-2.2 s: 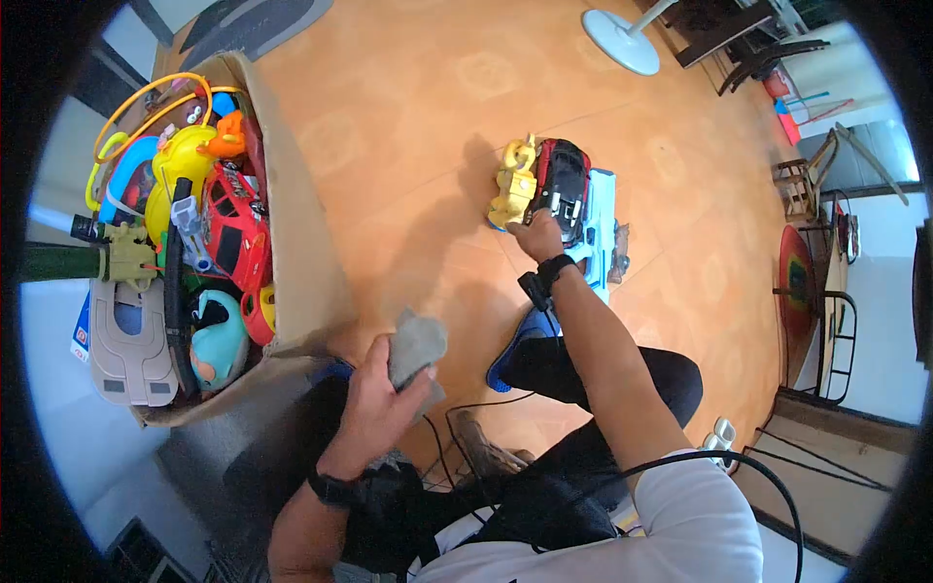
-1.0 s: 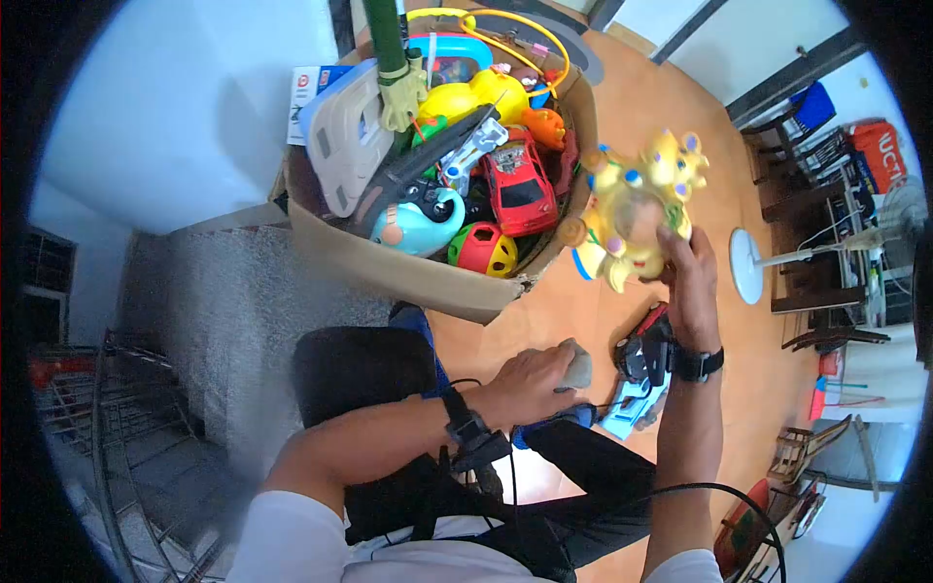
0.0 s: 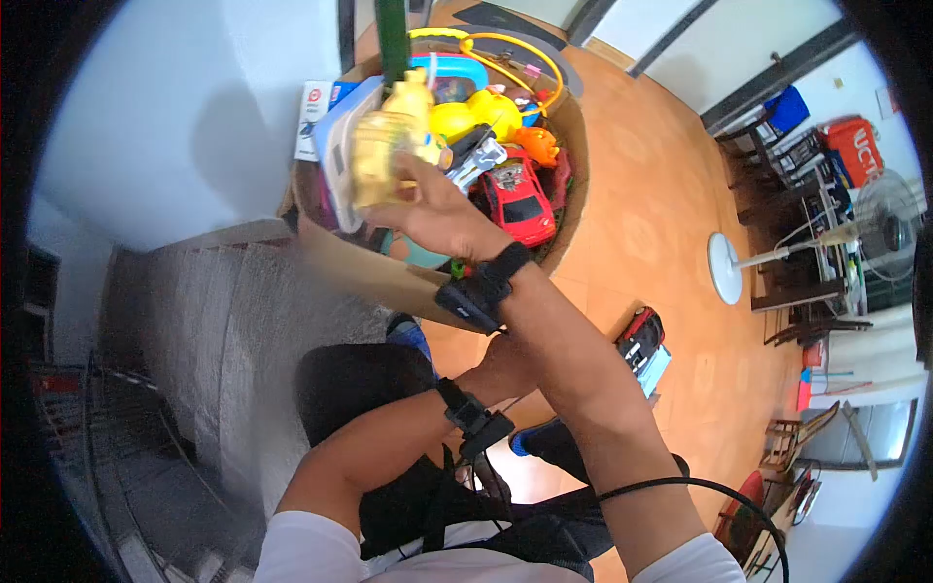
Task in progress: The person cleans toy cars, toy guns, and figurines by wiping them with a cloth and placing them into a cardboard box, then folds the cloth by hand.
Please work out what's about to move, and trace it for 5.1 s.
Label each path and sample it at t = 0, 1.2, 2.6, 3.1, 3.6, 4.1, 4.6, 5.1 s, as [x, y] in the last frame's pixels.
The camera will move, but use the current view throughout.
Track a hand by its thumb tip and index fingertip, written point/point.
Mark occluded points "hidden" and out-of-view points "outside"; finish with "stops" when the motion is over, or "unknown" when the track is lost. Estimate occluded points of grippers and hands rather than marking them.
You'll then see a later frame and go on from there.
yellow giraffe-shaped toy: [391, 143] [414, 146] stops
black and red toy car: [640, 337] [640, 337] [645, 340] [640, 356] [633, 347] [630, 239] [514, 181] [486, 177]
gray cloth: hidden [571, 357] [577, 356] [581, 363] [577, 363] [552, 362] hidden hidden
left hand: [554, 367]/[551, 341] [574, 371]/[565, 347] [580, 372]/[570, 355] [581, 378]/[576, 360] [575, 381]/[571, 351] [549, 387]/[547, 346] [540, 390]/[540, 366] [548, 374]/[546, 359]
right hand: [367, 214]/[388, 167] [623, 345]/[624, 345] [633, 362]/[616, 363] [640, 383]/[623, 381] [645, 378]/[635, 372] [683, 306]/[667, 279] [528, 228]/[526, 228] [527, 298]/[554, 267]

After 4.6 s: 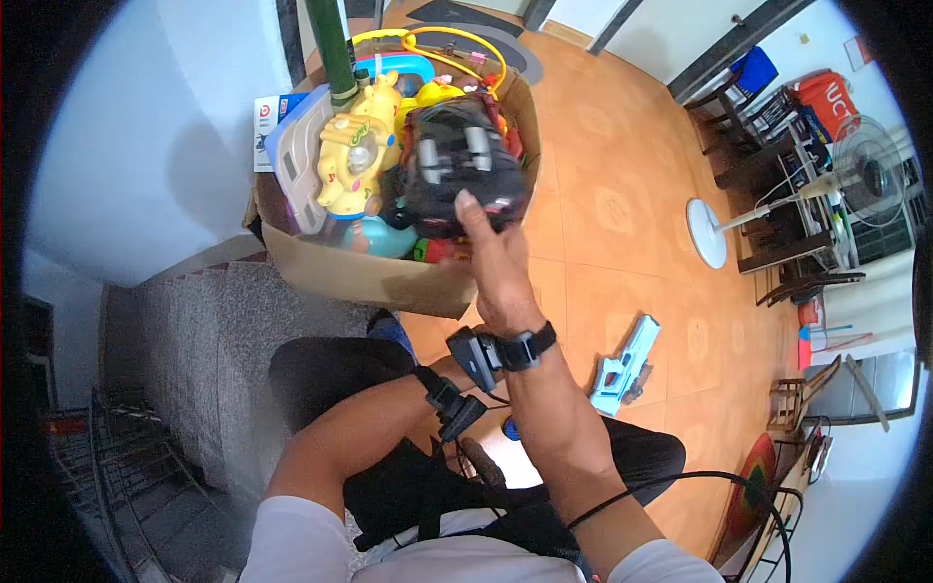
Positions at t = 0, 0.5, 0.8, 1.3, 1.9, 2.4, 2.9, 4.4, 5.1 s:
black and red toy car: [462, 163] [437, 164] stops
light blue toy gun: [625, 367] [625, 367] [625, 367] [625, 367] [625, 367] [625, 367] [633, 358] [596, 290] [581, 286]
left hand: [514, 367]/[512, 343] [520, 350]/[517, 335] [530, 324]/[525, 317] [548, 327]/[548, 329] [558, 337]/[555, 330] [554, 340]/[550, 331] [553, 339]/[546, 329] [557, 307]/[557, 289] [566, 327]/[558, 295]
right hand: [463, 201]/[467, 203] [475, 271]/[501, 238] [543, 306]/[561, 292] [553, 334]/[535, 342] [588, 378]/[590, 385] [594, 372]/[611, 374] [593, 378]/[601, 381] [591, 388]/[624, 359] [523, 379]/[560, 339]

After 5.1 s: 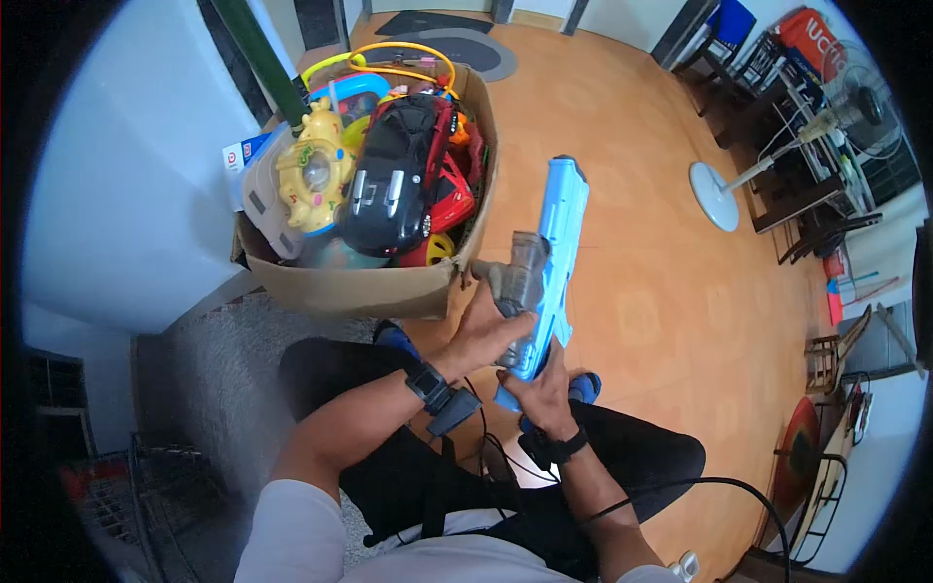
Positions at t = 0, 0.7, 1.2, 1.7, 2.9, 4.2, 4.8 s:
light blue toy gun: [548, 270] [522, 211] [364, 173] [313, 159] [344, 135] stops
gray cloth: hidden hidden hidden [484, 289] [507, 326] [583, 367] [571, 368]
left hand: [534, 315]/[524, 282] [502, 291]/[513, 300] [498, 305]/[498, 298] [505, 301]/[488, 288] [515, 299]/[523, 299] [587, 349]/[591, 346] [576, 361]/[578, 354]
right hand: [504, 373]/[541, 328] [524, 353]/[504, 298] [323, 178]/[311, 200] [268, 251]/[296, 165] [506, 319]/[527, 296] [597, 364]/[594, 365] [585, 375]/[587, 372]

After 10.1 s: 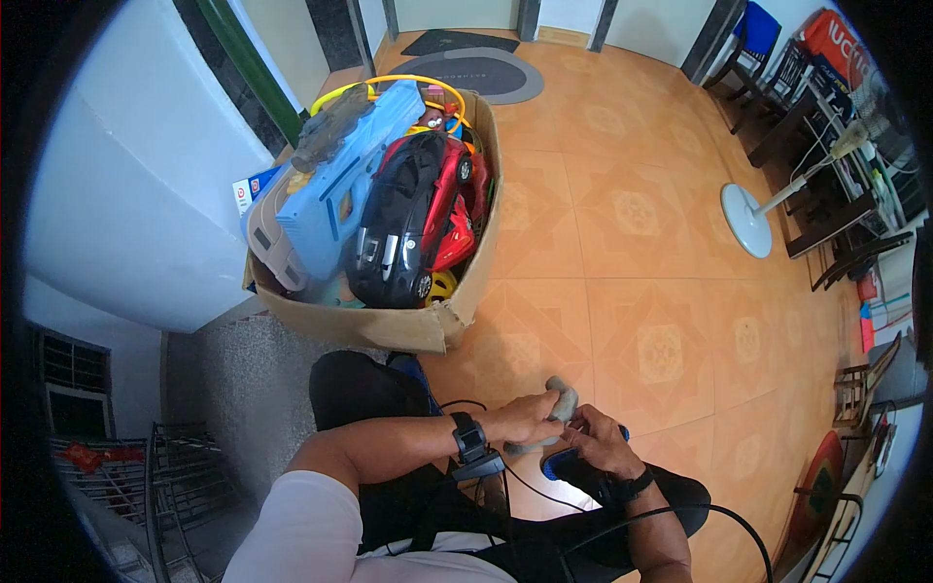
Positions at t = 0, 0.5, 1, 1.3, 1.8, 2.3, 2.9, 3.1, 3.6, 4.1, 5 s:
gray cloth: [558, 408] [558, 408] [559, 407] [559, 408] [558, 408] [570, 417] [579, 410] [575, 413] [570, 417] [569, 418] [689, 435]
left hand: [559, 427]/[550, 407] [560, 427]/[549, 408] [560, 429]/[550, 409] [560, 429]/[550, 409] [561, 430]/[552, 404] [578, 427]/[579, 424] [531, 281]/[573, 313] [515, 269]/[571, 300] [519, 272]/[572, 304] [575, 349]/[570, 359] [326, 337]/[326, 321]
right hand: [563, 432]/[571, 426] [563, 433]/[570, 425] [563, 433]/[572, 426] [563, 433]/[571, 426] [563, 435]/[571, 426] [562, 427]/[576, 389] [580, 419]/[588, 395] [573, 420]/[579, 395] [568, 427]/[572, 405] [565, 426]/[568, 405] [642, 480]/[651, 455]

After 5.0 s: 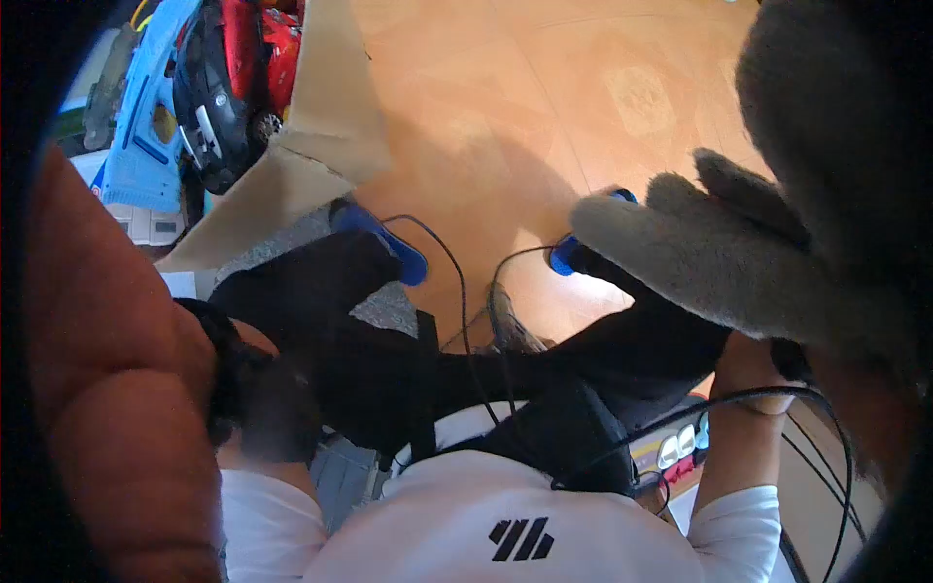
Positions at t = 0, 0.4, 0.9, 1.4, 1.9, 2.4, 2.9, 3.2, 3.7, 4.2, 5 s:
gray cloth: [773, 219] [708, 210] [732, 208] [765, 271] [751, 237] [764, 236] [759, 225] [760, 222] [775, 237] [769, 246] [708, 37]
left hand: [113, 318]/[99, 303] [216, 240]/[210, 222] [262, 237]/[252, 221] [216, 303]/[206, 289] [167, 316]/[156, 298] [125, 333]/[114, 306] [109, 357]/[98, 323] [106, 366]/[93, 327] [103, 367]/[86, 319] [84, 371]/[66, 310] outside/[660, 23]
right hand: [701, 324]/[705, 261] [716, 243]/[717, 206] [719, 244]/[720, 209] [720, 290]/[730, 248] [730, 248]/[738, 213] [737, 242]/[746, 209] [739, 238]/[745, 205] [740, 245]/[749, 212] [737, 265]/[748, 228] [743, 261]/[755, 223] [682, 53]/outside

